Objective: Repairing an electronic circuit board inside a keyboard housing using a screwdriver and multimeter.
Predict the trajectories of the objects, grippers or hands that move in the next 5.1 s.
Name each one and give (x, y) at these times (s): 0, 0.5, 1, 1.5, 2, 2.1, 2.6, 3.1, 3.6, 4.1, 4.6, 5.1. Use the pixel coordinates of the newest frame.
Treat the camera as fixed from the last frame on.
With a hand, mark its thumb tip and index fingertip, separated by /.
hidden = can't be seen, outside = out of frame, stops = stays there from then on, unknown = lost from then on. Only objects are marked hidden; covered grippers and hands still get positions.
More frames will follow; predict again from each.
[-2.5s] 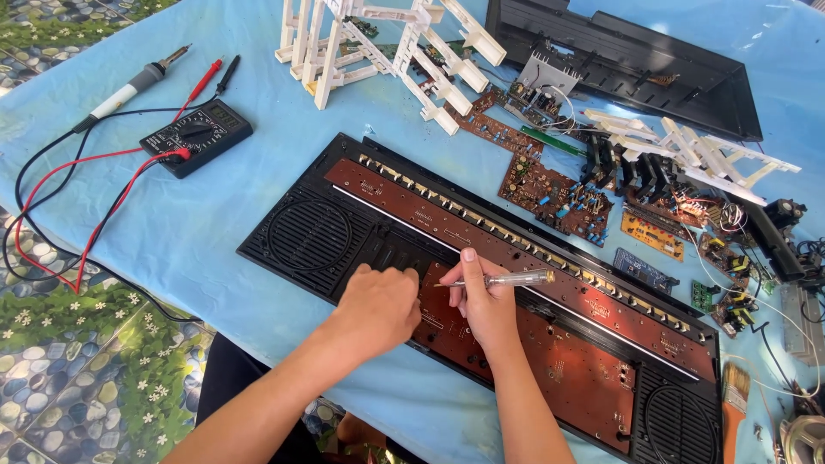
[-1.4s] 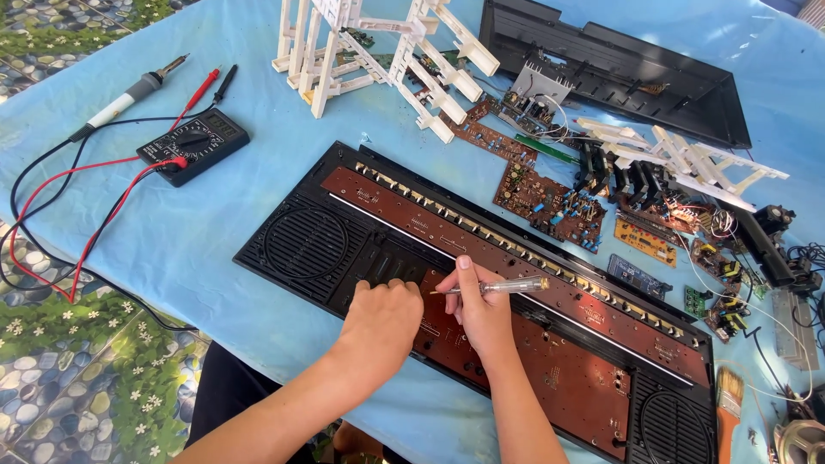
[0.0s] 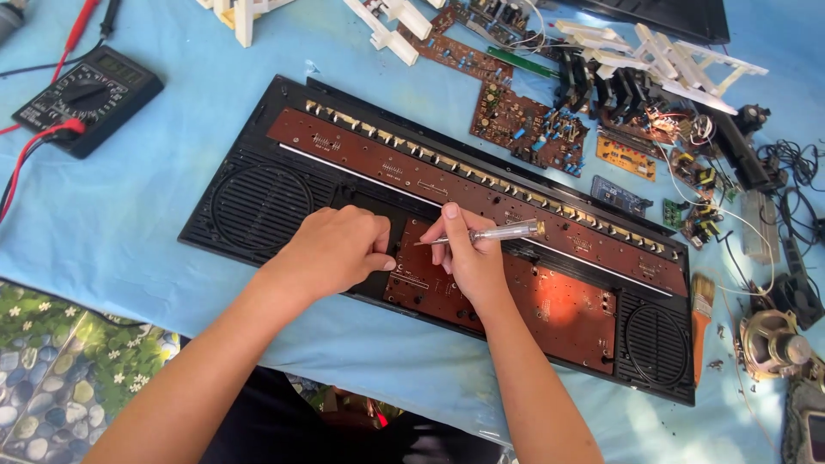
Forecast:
clear-handled tester screwdriver: (490, 233) (461, 248) (459, 253) (454, 250) (457, 247) (453, 248) (455, 259) (439, 272) (432, 287) (424, 303) (428, 282) (443, 244)
left hand: (384, 261)/(374, 260) (375, 266)/(370, 259) (380, 291)/(371, 258) (372, 312)/(369, 260) (372, 311)/(369, 260) (372, 311)/(369, 260) (373, 311)/(370, 260) (375, 309)/(368, 262) (377, 309)/(364, 264) (374, 310)/(367, 262) (374, 310)/(368, 261) (380, 289)/(370, 260)
right hand: (449, 204)/(422, 238) (398, 238)/(412, 268) (396, 245)/(418, 271) (391, 242)/(409, 270) (392, 239)/(410, 270) (391, 242)/(409, 271) (393, 250)/(419, 276) (384, 257)/(420, 272) (383, 261)/(412, 281) (376, 269)/(407, 288) (383, 255)/(408, 284) (391, 231)/(396, 266)

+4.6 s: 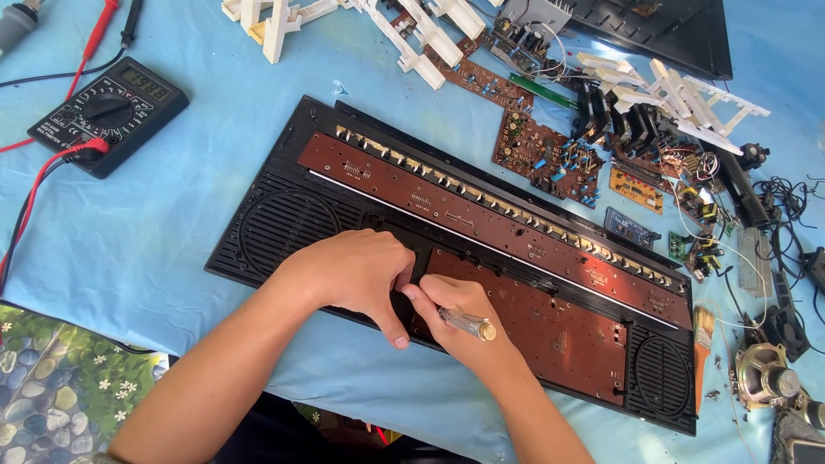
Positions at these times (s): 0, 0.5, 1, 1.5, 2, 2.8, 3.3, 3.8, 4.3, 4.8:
clear-handled tester screwdriver: (455, 318) (472, 281) (483, 280) (488, 282) (515, 278) (466, 273) (476, 277) hidden hidden hidden
left hand: (406, 350)/(394, 294) (411, 327)/(397, 293) (411, 305)/(395, 296) (410, 301)/(398, 297) (412, 303)/(401, 297) (402, 357)/(424, 270) (406, 359)/(421, 281) (407, 355)/(421, 287) stops
right hand: (410, 289)/(434, 319) (420, 266)/(423, 300) (458, 257)/(427, 294) (464, 255)/(434, 290) (490, 257)/(494, 240) (488, 233)/(454, 274) (494, 244)/(470, 291) (482, 257)/(464, 304) (476, 260)/(460, 306) (468, 246)/(454, 297)

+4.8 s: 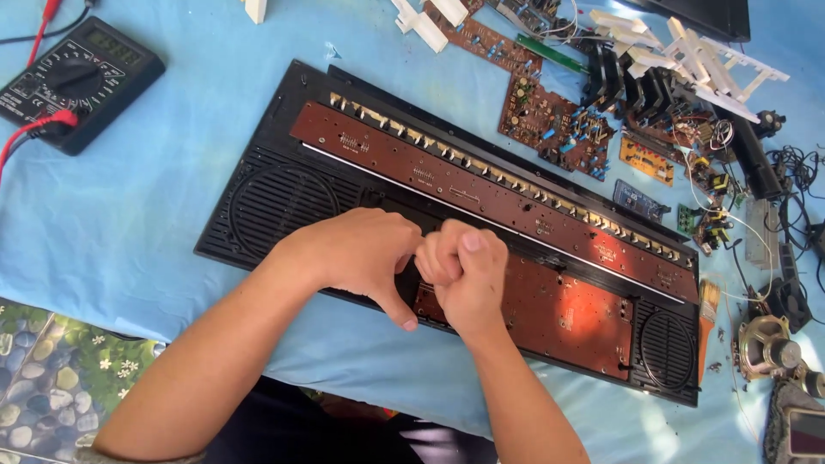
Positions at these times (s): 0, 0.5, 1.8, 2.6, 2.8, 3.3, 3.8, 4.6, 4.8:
clear-handled tester screwdriver: hidden hidden (445, 252) (451, 198) hidden hidden hidden (486, 265) (519, 279)
left hand: (419, 338)/(427, 268) (417, 335)/(415, 272) (419, 338)/(422, 275) (413, 338)/(403, 283) (407, 337)/(398, 284) (407, 334)/(407, 301) (408, 334)/(405, 294) (418, 341)/(422, 265) (415, 338)/(427, 260)
right hand: (476, 223)/(461, 277) (475, 220)/(460, 269) (490, 175)/(467, 176) (452, 175)/(426, 181) (465, 183)/(432, 212) (460, 206)/(442, 248) (443, 226)/(422, 257) (449, 242)/(457, 297) (566, 264)/(500, 299)

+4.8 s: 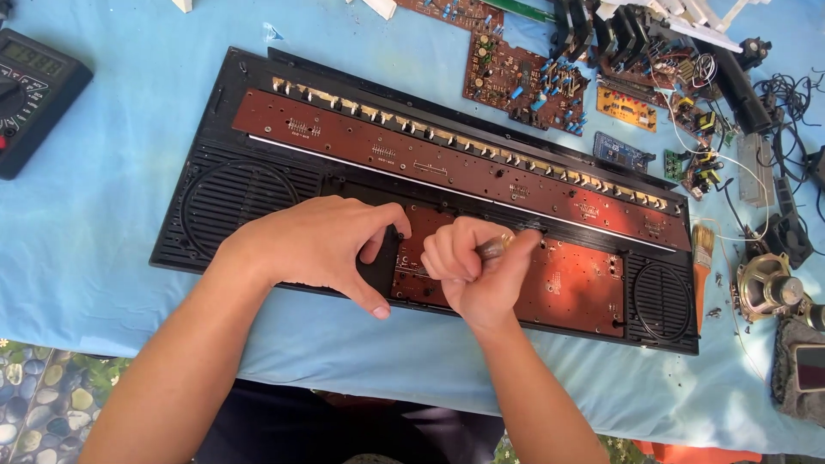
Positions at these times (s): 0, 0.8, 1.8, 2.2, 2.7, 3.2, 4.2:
clear-handled tester screwdriver: (487, 249) (466, 266) (473, 256) (463, 238) (465, 248) (462, 253) (454, 268)
right hand: (533, 228)/(472, 272) (525, 255)/(457, 288) (525, 232)/(464, 273) (533, 204)/(481, 205) (473, 243)/(468, 243) (472, 259)/(453, 247) (462, 271)/(453, 269)

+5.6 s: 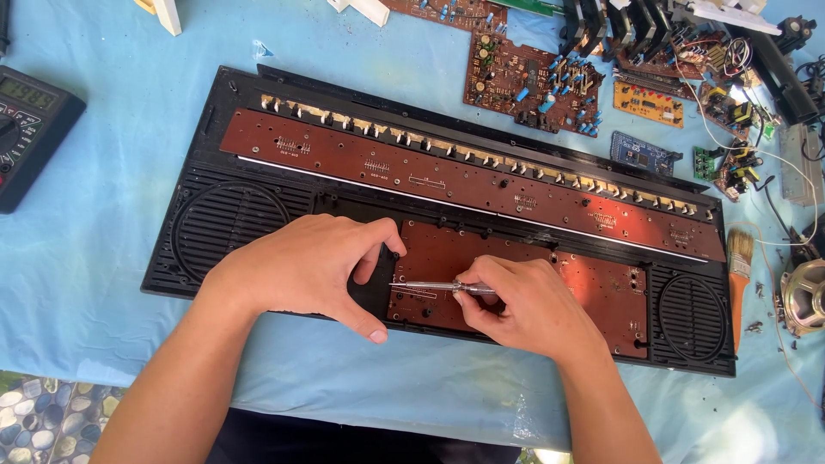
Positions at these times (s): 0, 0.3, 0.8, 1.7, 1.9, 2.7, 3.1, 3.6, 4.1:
left hand: (384, 346)/(394, 257) (383, 346)/(394, 257) (383, 346)/(395, 258) (380, 342)/(395, 263) (379, 342)/(396, 262) (386, 324)/(397, 259) (380, 298)/(394, 263) (381, 284)/(393, 263) (378, 279)/(396, 264)
right hand: (465, 296)/(472, 293) (464, 295)/(470, 293) (459, 286)/(465, 297) (451, 298)/(463, 297) (451, 305)/(461, 296) (452, 302)/(464, 301) stops

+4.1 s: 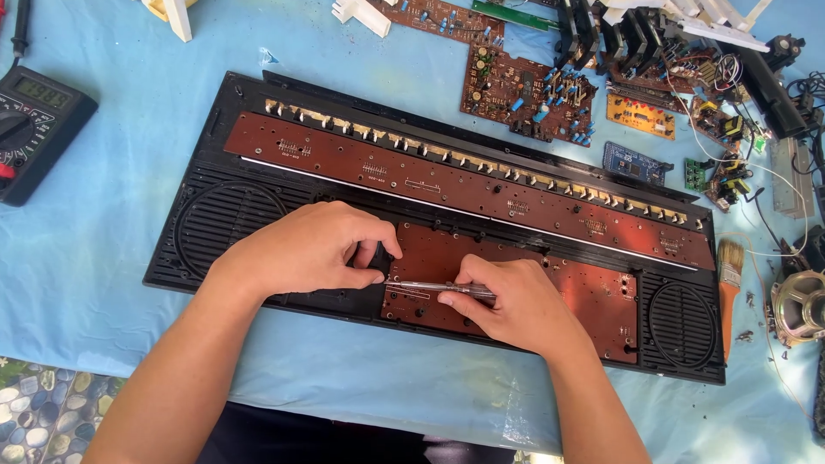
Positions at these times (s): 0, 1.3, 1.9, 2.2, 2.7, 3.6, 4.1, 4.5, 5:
clear-handled tester screwdriver: (455, 287) (460, 284) (474, 268) (475, 268) (474, 267) (471, 273) (470, 273) (470, 273) (480, 262)
left hand: (374, 277)/(392, 263) (382, 285)/(389, 263) (387, 287)/(395, 264) (385, 285)/(393, 264) (389, 291)/(393, 264) (381, 279)/(392, 261) (384, 282)/(394, 262) (386, 284)/(395, 263) (394, 292)/(392, 261)
right hand: (449, 296)/(468, 296) (455, 295)/(471, 291) (468, 277)/(482, 281) (467, 277)/(482, 280) (468, 275)/(481, 279) (469, 275)/(480, 284) (468, 275)/(479, 284) (467, 275)/(478, 284) (481, 265)/(484, 275)

